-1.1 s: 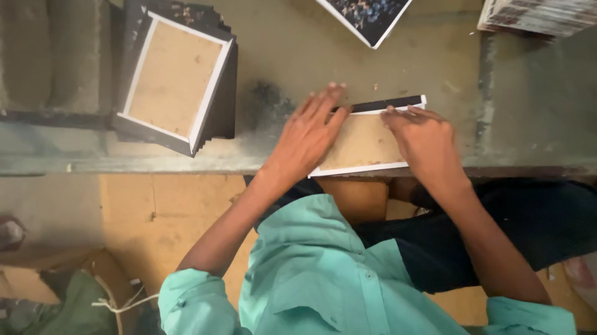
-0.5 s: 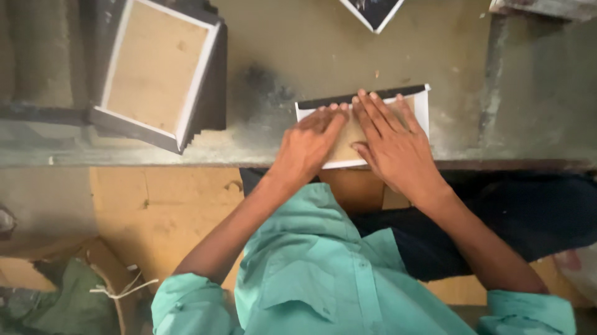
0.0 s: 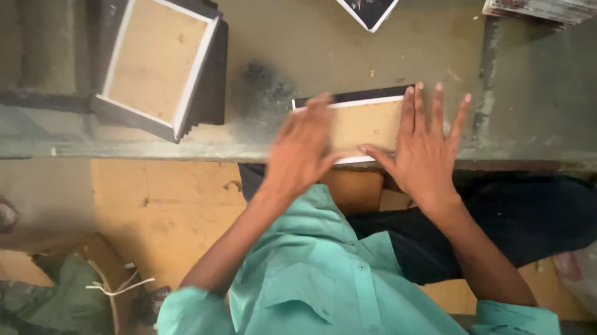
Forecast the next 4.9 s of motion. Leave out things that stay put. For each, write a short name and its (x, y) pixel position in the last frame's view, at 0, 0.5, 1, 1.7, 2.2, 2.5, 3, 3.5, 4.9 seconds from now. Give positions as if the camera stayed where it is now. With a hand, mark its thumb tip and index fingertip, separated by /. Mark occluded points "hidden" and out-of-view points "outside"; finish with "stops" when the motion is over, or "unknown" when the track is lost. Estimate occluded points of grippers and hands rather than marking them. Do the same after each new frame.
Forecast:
cardboard panel wrapped in black clock-print paper: (360, 126) (359, 123) (360, 127) (352, 133) (343, 153) (344, 155) (341, 151) (337, 145) (376, 108)
left hand: (352, 152)/(332, 95) (342, 95)/(327, 94) (325, 94)/(341, 107) (329, 85)/(338, 94) (336, 127)/(345, 92) (340, 131)/(342, 116) (379, 58)/(398, 45) (428, 68)/(454, 48) (354, 117)/(362, 100)
right hand: (363, 145)/(415, 89) (354, 156)/(382, 95) (415, 92)/(394, 92) (389, 99)/(386, 88) (380, 114)/(382, 110) (354, 153)/(362, 102) (351, 145)/(357, 121) (347, 139)/(434, 96) (424, 107)/(429, 76)

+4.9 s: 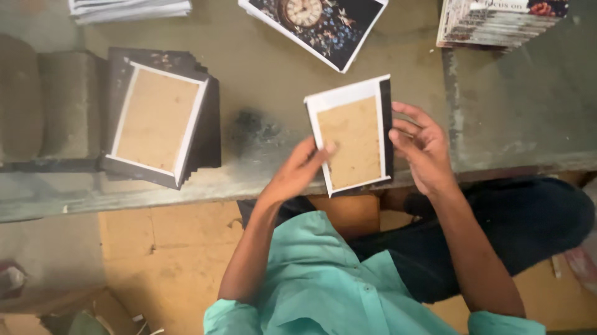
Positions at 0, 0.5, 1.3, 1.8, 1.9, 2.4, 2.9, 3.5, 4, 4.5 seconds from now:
cardboard panel wrapped in black clock-print paper: (353, 137) (355, 160) (338, 168) (338, 173) (339, 171) (334, 169) (328, 174) (201, 108) (149, 123) (149, 123)
left hand: (333, 147)/(340, 132) (318, 124)/(336, 132) (314, 128)/(321, 116) (331, 161)/(337, 144) (329, 151)/(328, 144) (365, 113)/(384, 92) (392, 111)/(401, 87) (209, 162)/(207, 144) unknown
right hand: (394, 132)/(395, 105) (395, 116)/(382, 122) (360, 134)/(360, 119) (343, 174)/(343, 122) (339, 176)/(337, 128) (337, 171)/(357, 134) (329, 170)/(397, 115) (375, 154)/(402, 118) (359, 142)/(372, 114) (347, 154)/(361, 132)

